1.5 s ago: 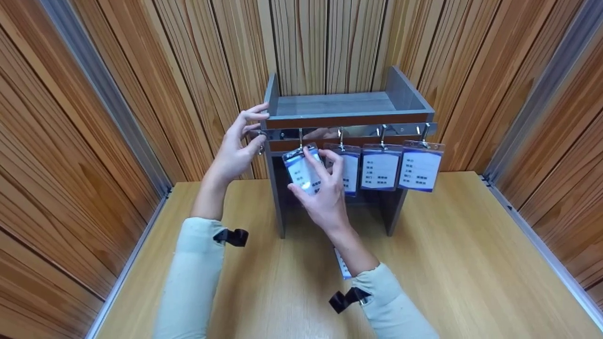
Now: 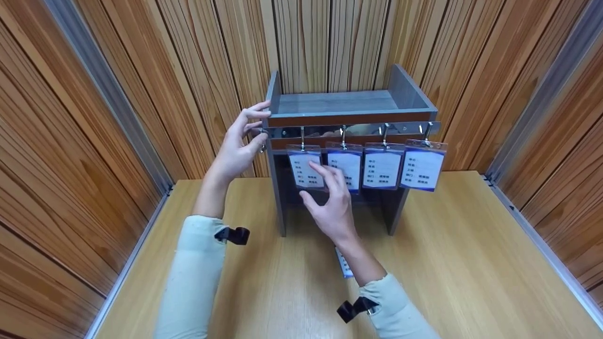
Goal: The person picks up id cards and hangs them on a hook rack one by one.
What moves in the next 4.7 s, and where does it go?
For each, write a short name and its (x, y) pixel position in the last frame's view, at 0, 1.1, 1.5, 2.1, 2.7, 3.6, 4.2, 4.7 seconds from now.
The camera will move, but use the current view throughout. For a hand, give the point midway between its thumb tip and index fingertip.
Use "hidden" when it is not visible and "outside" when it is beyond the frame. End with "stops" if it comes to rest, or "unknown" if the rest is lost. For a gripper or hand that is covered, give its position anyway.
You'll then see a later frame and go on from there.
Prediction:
right hand: (309, 178) (318, 203) (324, 210) (340, 219) (344, 231) (344, 243) (342, 252) (339, 255)

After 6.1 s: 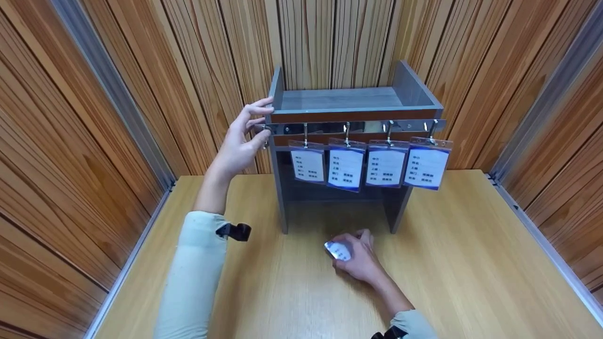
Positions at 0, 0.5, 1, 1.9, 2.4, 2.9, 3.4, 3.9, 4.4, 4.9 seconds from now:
blue and white ID card in clear holder: (341, 253) (335, 248) (328, 242) (317, 234) (310, 225) (300, 210) (290, 196) (280, 184) (275, 172) (273, 168)
right hand: (337, 254) (333, 251) (326, 248) (313, 240) (304, 230) (293, 215) (283, 199) (272, 188) (267, 176) (264, 173)

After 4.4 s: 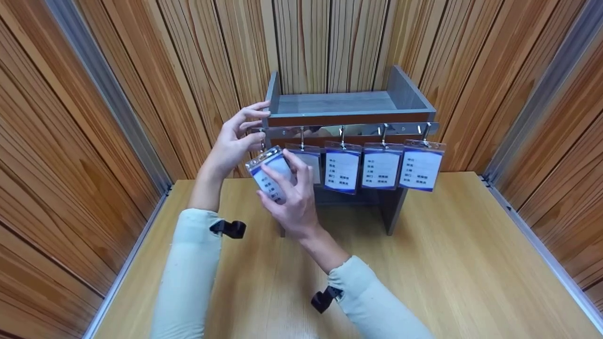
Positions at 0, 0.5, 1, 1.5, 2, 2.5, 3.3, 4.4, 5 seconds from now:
blue and white ID card in clear holder: (272, 175) (270, 171) (270, 170) (270, 169) (270, 169) (269, 169) (261, 168) (267, 170) (267, 170)
right hand: (265, 179) (262, 176) (260, 174) (259, 171) (258, 170) (258, 170) (260, 175) (276, 187) (304, 202)

